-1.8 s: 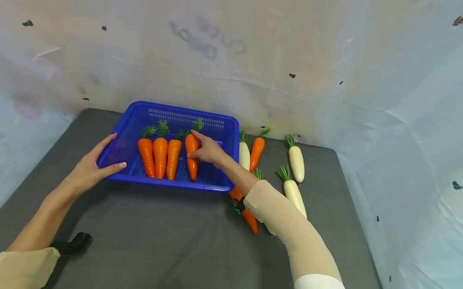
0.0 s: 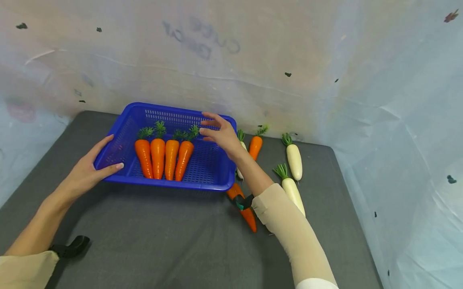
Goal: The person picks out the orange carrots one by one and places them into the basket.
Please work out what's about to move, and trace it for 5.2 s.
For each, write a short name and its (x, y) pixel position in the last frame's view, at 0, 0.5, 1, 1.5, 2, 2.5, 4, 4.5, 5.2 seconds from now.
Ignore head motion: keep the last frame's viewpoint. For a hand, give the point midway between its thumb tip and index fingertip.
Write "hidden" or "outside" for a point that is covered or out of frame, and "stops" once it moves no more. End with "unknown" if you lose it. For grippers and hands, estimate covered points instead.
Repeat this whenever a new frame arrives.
orange carrot: (254, 150) (254, 150) (254, 150) (254, 150) (254, 150) (252, 153) (259, 139) (247, 136) (219, 141)
right hand: (197, 121) (222, 121) (244, 125) (255, 133) (255, 141) (250, 143) (260, 128) (246, 124) (215, 128)

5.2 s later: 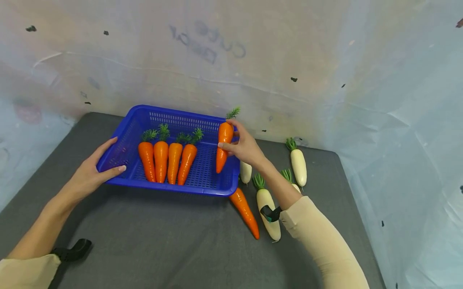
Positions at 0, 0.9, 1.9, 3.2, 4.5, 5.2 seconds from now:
orange carrot: (224, 145) (204, 157) (198, 164) (202, 168) stops
right hand: (219, 132) (201, 145) (197, 152) (210, 141) (240, 186) (232, 199)

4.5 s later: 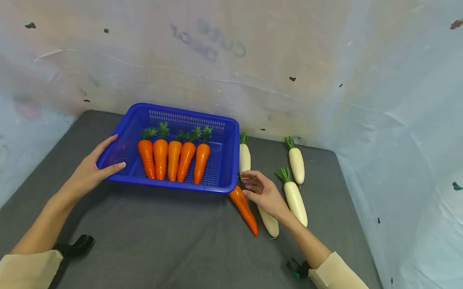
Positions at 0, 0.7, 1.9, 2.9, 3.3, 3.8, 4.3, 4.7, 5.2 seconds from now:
orange carrot: (244, 209) (243, 208) (253, 196) (235, 161) (219, 157) (205, 151) (198, 154) (196, 157) (196, 157)
right hand: (240, 184) (232, 197) (245, 179) (226, 146) (210, 142) (198, 138) (190, 143) stops

